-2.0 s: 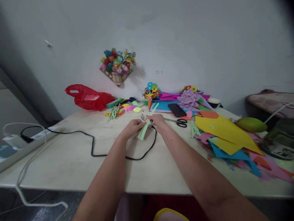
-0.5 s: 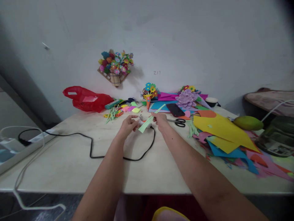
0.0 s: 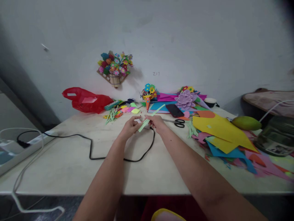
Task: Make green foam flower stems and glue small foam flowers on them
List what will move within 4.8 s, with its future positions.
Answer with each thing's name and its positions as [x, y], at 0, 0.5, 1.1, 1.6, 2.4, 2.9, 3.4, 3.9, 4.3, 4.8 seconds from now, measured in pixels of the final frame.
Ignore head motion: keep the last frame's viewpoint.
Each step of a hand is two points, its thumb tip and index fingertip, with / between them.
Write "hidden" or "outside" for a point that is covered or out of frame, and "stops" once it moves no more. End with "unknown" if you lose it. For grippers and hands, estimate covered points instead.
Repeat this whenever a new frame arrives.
light green foam strips: [149, 118] [147, 119] [150, 120] [146, 124] [146, 125] [142, 131] [143, 131] [142, 129] [148, 125] [148, 123]
left hand: [143, 124]/[142, 119] [142, 124]/[142, 119] [141, 125]/[142, 124] [144, 125]/[141, 130] [144, 126]/[145, 130] [144, 126]/[143, 130] [144, 126]/[143, 130] [144, 126]/[145, 129] [145, 128]/[144, 132] [144, 127]/[143, 131]
right hand: [145, 115]/[147, 119] [142, 118]/[143, 121] [151, 116]/[150, 118] [145, 119]/[145, 121] [151, 115]/[152, 117] [145, 118]/[148, 120] [144, 117]/[147, 120] [146, 116]/[149, 119] [152, 113]/[154, 115] [154, 111]/[153, 114]

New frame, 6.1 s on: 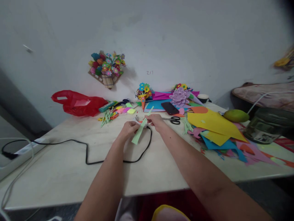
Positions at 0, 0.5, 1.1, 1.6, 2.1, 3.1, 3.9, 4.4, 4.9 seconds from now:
right hand: [145, 116]/[148, 118] [149, 109]/[145, 117] [151, 111]/[153, 117] [143, 116]/[145, 119] [150, 109]/[145, 116] [144, 115]/[148, 119] [145, 115]/[149, 118] [143, 116]/[147, 119] [139, 118]/[144, 122]

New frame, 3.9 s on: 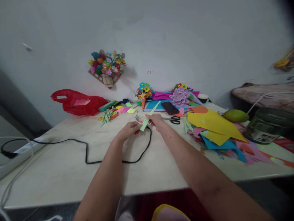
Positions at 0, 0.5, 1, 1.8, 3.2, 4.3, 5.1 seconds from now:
light green foam strips: [147, 120] [146, 120] [143, 120] [142, 125] [143, 126] [127, 118] [119, 126]
left hand: [144, 125]/[141, 131] [143, 124]/[140, 131] [142, 122]/[140, 129] [143, 124]/[140, 130] [144, 126]/[141, 130] [129, 117]/[128, 120] [134, 115]/[135, 119]
right hand: [145, 115]/[149, 118] [144, 116]/[147, 119] [139, 118]/[144, 121] [143, 114]/[145, 118] [145, 114]/[147, 118] [154, 110]/[155, 115] [142, 115]/[145, 118]

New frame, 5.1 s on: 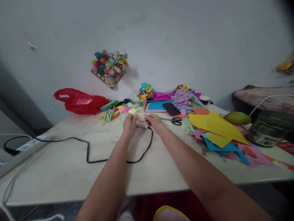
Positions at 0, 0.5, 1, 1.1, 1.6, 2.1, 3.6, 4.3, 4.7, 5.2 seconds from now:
left hand: [136, 115]/[137, 119] [146, 121]/[146, 120] [145, 120]/[146, 122] [145, 120]/[146, 122] [145, 120]/[145, 123] [145, 120]/[146, 123] [138, 117]/[139, 118] [142, 118]/[143, 120] stops
right hand: [144, 115]/[146, 119] [145, 115]/[144, 113] [143, 115]/[142, 113] [143, 115]/[141, 114] [143, 116]/[141, 114] [143, 117]/[141, 114] [141, 115]/[140, 114] [143, 112]/[145, 118] [143, 115]/[143, 117] [150, 111]/[149, 115]

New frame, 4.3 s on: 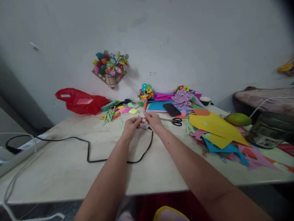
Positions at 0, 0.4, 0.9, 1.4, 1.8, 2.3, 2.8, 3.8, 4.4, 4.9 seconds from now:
left hand: [142, 118]/[143, 120] [143, 119]/[146, 120] [141, 118]/[144, 120] [138, 116]/[138, 124] [140, 118]/[141, 120] [144, 121]/[145, 123] [145, 124]/[145, 126] [143, 122]/[143, 125] [145, 120]/[146, 120] [146, 120]/[148, 119]
right hand: [143, 112]/[145, 118] [144, 115]/[143, 117] [150, 111]/[150, 115] [157, 109]/[159, 118] [148, 115]/[150, 120] [143, 122]/[150, 122] [144, 122]/[151, 122] [145, 121]/[146, 117] [149, 113]/[148, 128] [148, 113]/[145, 130]

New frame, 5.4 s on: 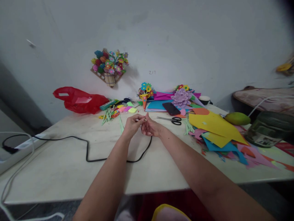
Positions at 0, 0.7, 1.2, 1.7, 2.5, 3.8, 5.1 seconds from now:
left hand: [146, 119]/[145, 119] [144, 117]/[145, 117] [140, 116]/[141, 116] [139, 117]/[139, 118] [144, 123]/[142, 123] [141, 122]/[140, 124] [146, 122]/[144, 124]
right hand: [147, 113]/[143, 129] [136, 121]/[139, 132] [144, 112]/[142, 119] [141, 118]/[143, 121] [142, 121]/[145, 117] [140, 128]/[141, 118] [142, 125]/[141, 116]

